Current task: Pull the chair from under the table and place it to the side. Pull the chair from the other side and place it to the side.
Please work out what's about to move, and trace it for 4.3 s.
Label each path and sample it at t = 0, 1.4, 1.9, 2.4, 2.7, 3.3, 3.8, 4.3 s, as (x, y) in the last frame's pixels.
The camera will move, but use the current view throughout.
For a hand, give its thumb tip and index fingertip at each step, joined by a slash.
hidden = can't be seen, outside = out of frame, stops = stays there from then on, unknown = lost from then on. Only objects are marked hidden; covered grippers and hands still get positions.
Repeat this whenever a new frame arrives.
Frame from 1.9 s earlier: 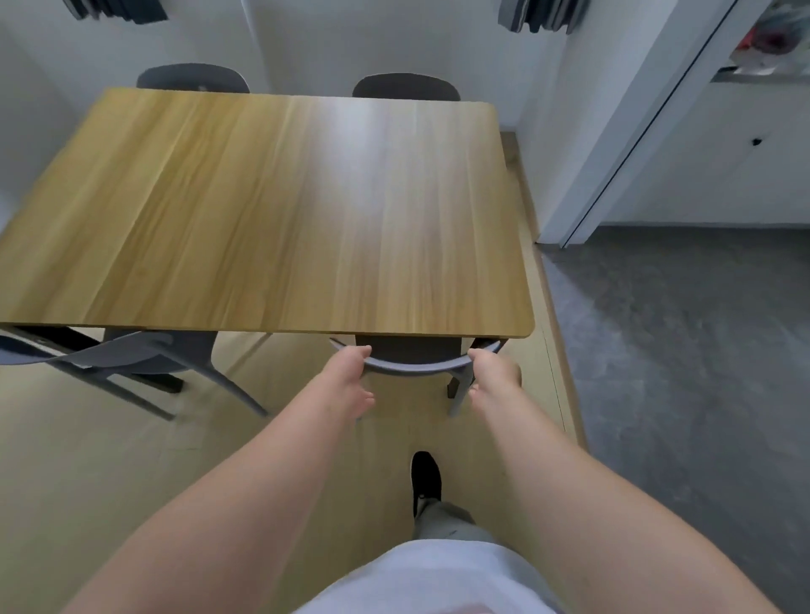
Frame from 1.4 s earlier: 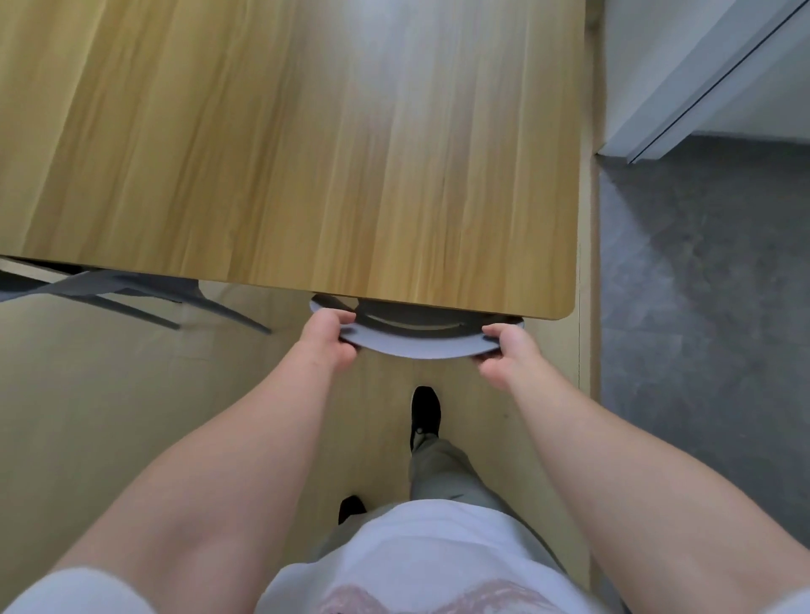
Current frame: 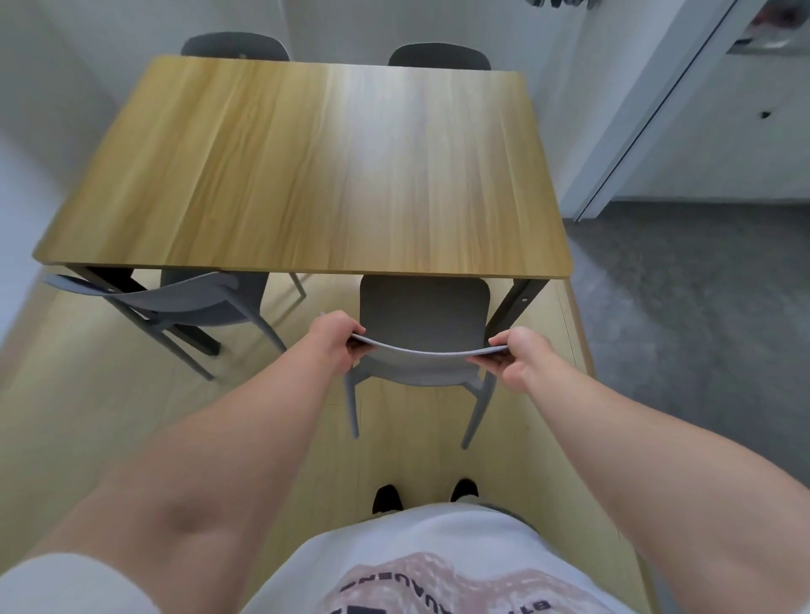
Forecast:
gray plastic chair: (423, 339) (432, 471) (430, 499) (430, 504) (490, 462) stops
left hand: (359, 334)/(362, 330) (392, 582)/(395, 576) outside outside outside outside/(40, 605) outside (4, 287)/(33, 311)
right hand: (489, 349)/(488, 338) (534, 581)/(531, 569) outside outside outside/(517, 612) (219, 554)/(261, 546) (151, 423)/(188, 434) (139, 283)/(173, 311)

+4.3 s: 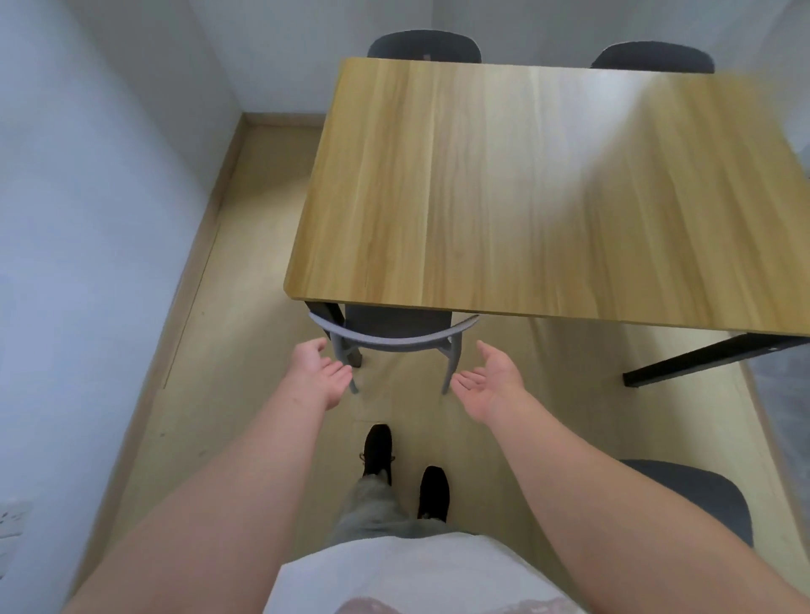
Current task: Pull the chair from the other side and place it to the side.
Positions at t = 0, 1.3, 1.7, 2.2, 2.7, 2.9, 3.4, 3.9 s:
gray plastic chair: (395, 329) (392, 336) (416, 350) (450, 394) (436, 491) (434, 533) outside outside
left hand: (331, 342)/(335, 361) (336, 318)/(335, 310) (357, 340)/(358, 334) (386, 418)/(389, 407) (356, 535)/(364, 527) (352, 581)/(359, 575) outside outside
right hand: (469, 344)/(473, 368) (442, 323)/(449, 327) (482, 349)/(487, 345) (536, 420)/(536, 407) (525, 549)/(527, 528) (526, 601)/(526, 577) outside outside

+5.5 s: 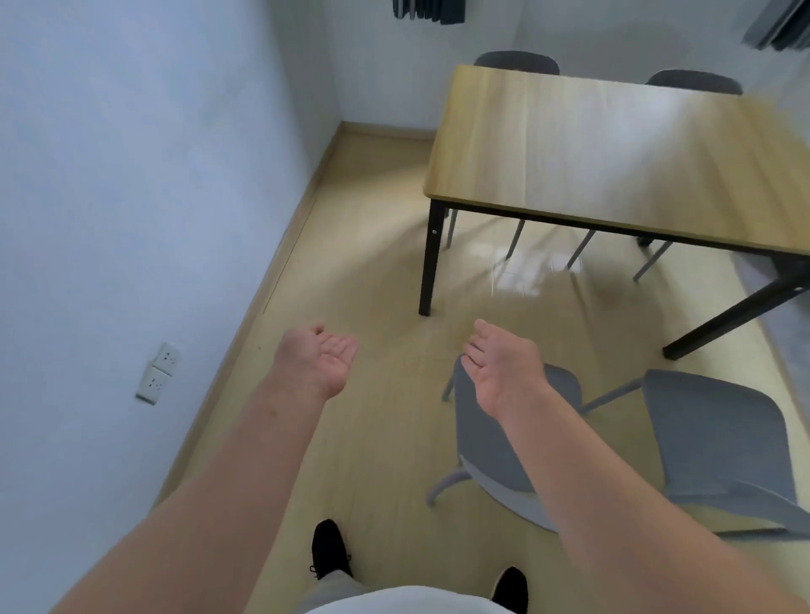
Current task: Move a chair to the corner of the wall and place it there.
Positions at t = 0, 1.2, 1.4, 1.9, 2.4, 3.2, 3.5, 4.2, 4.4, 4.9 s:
left hand: (323, 334)/(330, 342) (232, 79)/(247, 90) (249, 60)/(263, 71) (286, 10)/(296, 17) outside outside outside outside outside outside
right hand: (479, 333)/(478, 336) (318, 73)/(326, 91) (324, 56)/(331, 74) (344, 5)/(348, 19) outside outside outside outside outside outside

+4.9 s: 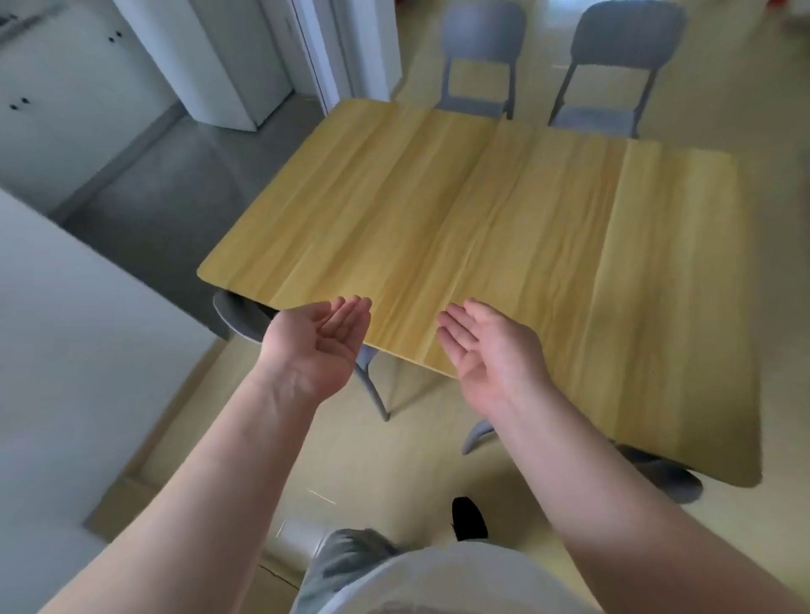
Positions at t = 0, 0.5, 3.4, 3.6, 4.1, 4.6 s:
gray plastic chair with sticker: (661, 476) (661, 476) (530, 466) (517, 483) (487, 535) (464, 581)
left hand: (340, 312)/(357, 302) (411, 301)/(431, 302) (598, 552)/(599, 551) (583, 594)/(582, 582) outside outside
right hand: (459, 308)/(455, 309) (504, 374)/(514, 380) (501, 484)/(508, 484) (484, 517)/(493, 517) (431, 583)/(443, 578) outside

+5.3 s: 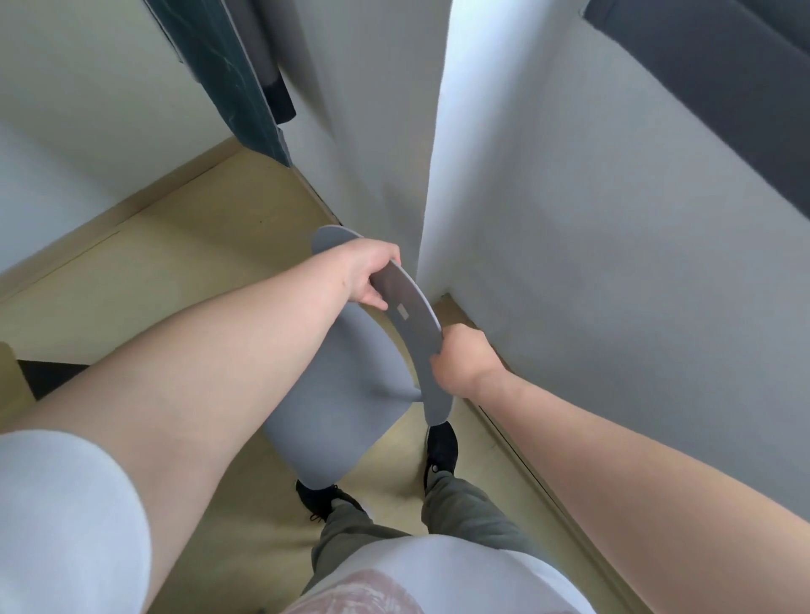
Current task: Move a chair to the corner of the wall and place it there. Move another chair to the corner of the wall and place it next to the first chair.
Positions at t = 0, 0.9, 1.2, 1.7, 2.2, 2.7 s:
gray plastic chair with sticker: (357, 380) (373, 372) (370, 364) (362, 366) stops
left hand: (402, 267)/(397, 276) (403, 240)/(395, 242) (393, 234)/(383, 235) (332, 352)/(332, 334) outside outside
right hand: (444, 358)/(439, 360) (478, 337)/(473, 330) (484, 330)/(483, 319) (466, 356)/(471, 351) outside outside

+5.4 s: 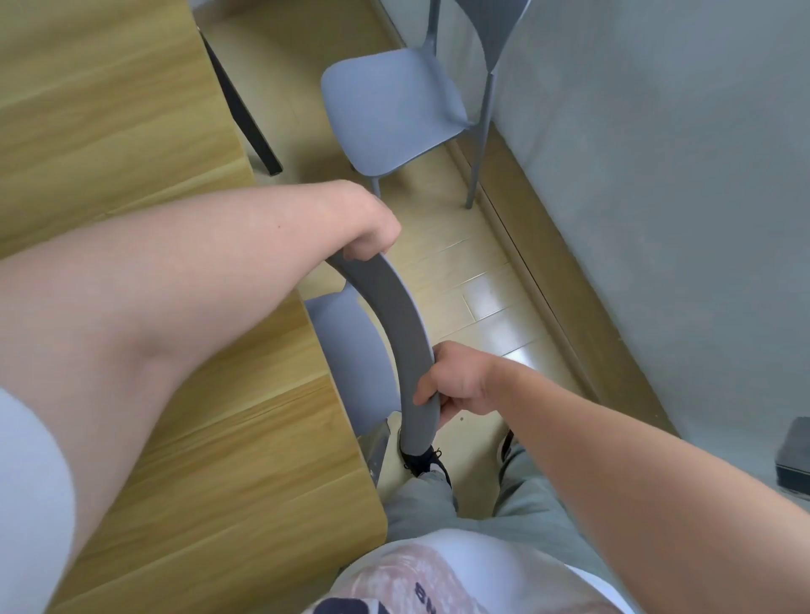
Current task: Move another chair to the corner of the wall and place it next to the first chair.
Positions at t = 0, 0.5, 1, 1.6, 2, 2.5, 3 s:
gray plastic chair: (370, 354) (388, 340) (440, 310) (499, 287) (512, 286) (529, 282) (533, 283)
right hand: (421, 402)/(409, 387) (477, 386)/(460, 372) (584, 321)/(560, 308) (668, 271)/(642, 264) (687, 250)/(663, 253) (720, 233)/(707, 231) (728, 235)/(715, 233)

